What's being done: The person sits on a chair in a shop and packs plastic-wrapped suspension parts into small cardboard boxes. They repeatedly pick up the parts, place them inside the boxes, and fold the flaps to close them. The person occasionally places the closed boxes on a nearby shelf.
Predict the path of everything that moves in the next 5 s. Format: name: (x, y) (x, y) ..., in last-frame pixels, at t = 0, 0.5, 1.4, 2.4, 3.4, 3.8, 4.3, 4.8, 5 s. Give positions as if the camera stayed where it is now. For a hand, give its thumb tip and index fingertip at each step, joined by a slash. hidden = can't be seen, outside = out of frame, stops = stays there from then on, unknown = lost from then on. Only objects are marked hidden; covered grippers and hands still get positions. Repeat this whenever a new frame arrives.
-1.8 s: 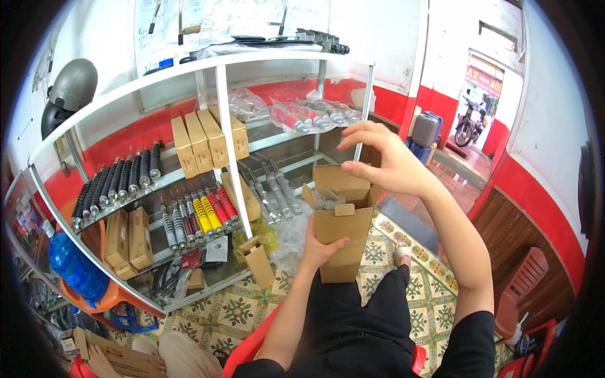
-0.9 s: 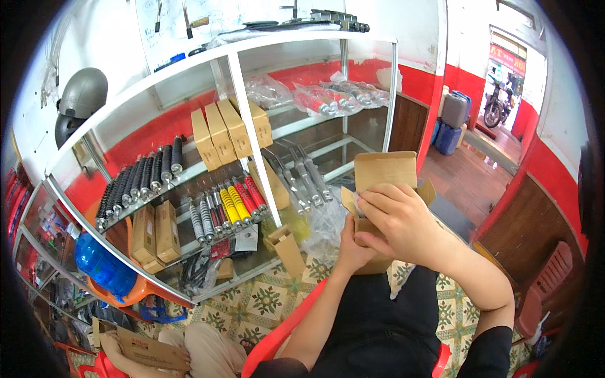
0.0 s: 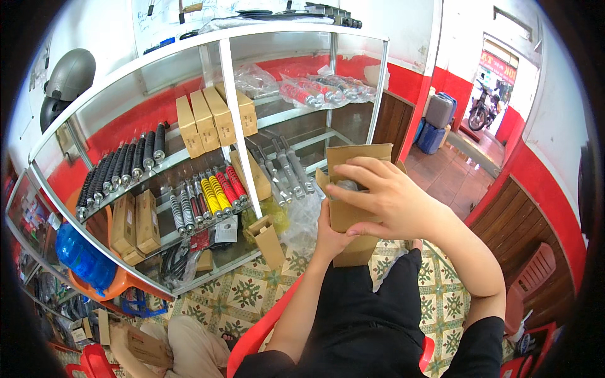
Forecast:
brown cardboard box: (354, 219) (354, 217) (349, 220) (294, 243) (345, 214) (353, 196) (352, 186) (350, 201) (347, 211)
plastic-wrapped black shock absorber: hidden hidden hidden hidden (402, 285) (402, 287) (401, 290) (410, 277) (416, 268)
plastic-wrapped shock absorber: (346, 187) (340, 198) (332, 193) hidden hidden hidden hidden hidden hidden
left hand: (366, 226)/(341, 196) (363, 229)/(341, 201) (358, 227)/(334, 202) (277, 249)/(293, 232) (341, 215)/(355, 215) (351, 207)/(361, 205) (352, 207)/(362, 207) (348, 211)/(360, 211) (346, 214)/(358, 215)
right hand: (354, 227)/(338, 184) (337, 227)/(334, 195) (350, 200)/(349, 173) (427, 205)/(421, 205) (384, 301)/(385, 305) (385, 305)/(395, 310) (386, 308)/(394, 311) (399, 296)/(403, 299) (407, 294)/(413, 293)

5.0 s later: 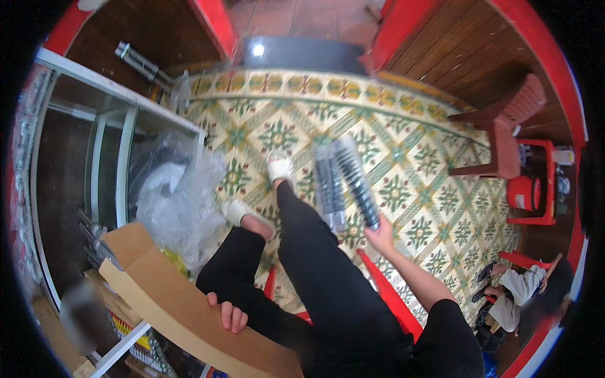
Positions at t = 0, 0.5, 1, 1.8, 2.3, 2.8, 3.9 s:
brown cardboard box: (197, 317) (208, 323) outside outside outside outside outside
plastic-wrapped black shock absorber: (357, 185) (370, 250) (339, 305) (313, 329) (332, 324) (334, 340) outside
left hand: (200, 307)/(211, 300) (189, 315)/(197, 297) outside outside outside outside outside
right hand: (368, 228)/(374, 219) (395, 295)/(401, 275) (404, 315)/(389, 300) (354, 355)/(320, 350) (351, 357)/(315, 349) (348, 372)/(325, 364) outside

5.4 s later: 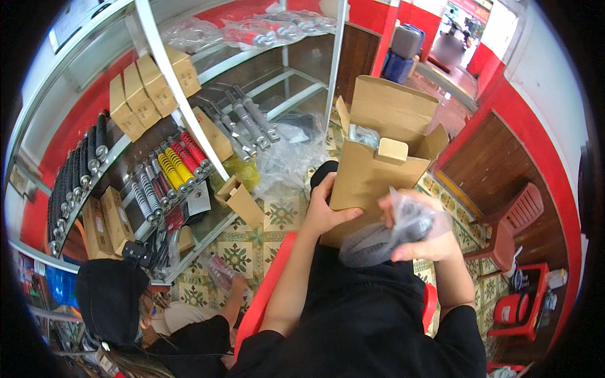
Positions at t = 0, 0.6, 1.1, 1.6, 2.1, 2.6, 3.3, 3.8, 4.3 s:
brown cardboard box: (375, 175) (347, 177) (348, 182) (360, 200) (357, 200) (358, 201) (343, 207) (343, 218) (350, 218)
plastic-wrapped black shock absorber: (392, 234) (392, 237) (447, 239) (481, 180) (508, 80) (454, 127) (377, 187) (357, 186) hidden
plastic-wrapped shock absorber: (364, 136) (323, 141) (324, 143) (350, 162) (336, 166) (338, 168) (320, 171) (310, 186) (326, 184)
left hand: (362, 211)/(351, 179) (347, 208)/(330, 172) (353, 198)/(328, 164) (366, 216)/(340, 175) (358, 218)/(335, 182) (362, 219)/(341, 190) (337, 226)/(321, 184) (337, 216)/(291, 163) (346, 214)/(310, 158)
right hand: (391, 255)/(388, 206) (399, 250)/(395, 226) (499, 197)/(506, 204) unknown

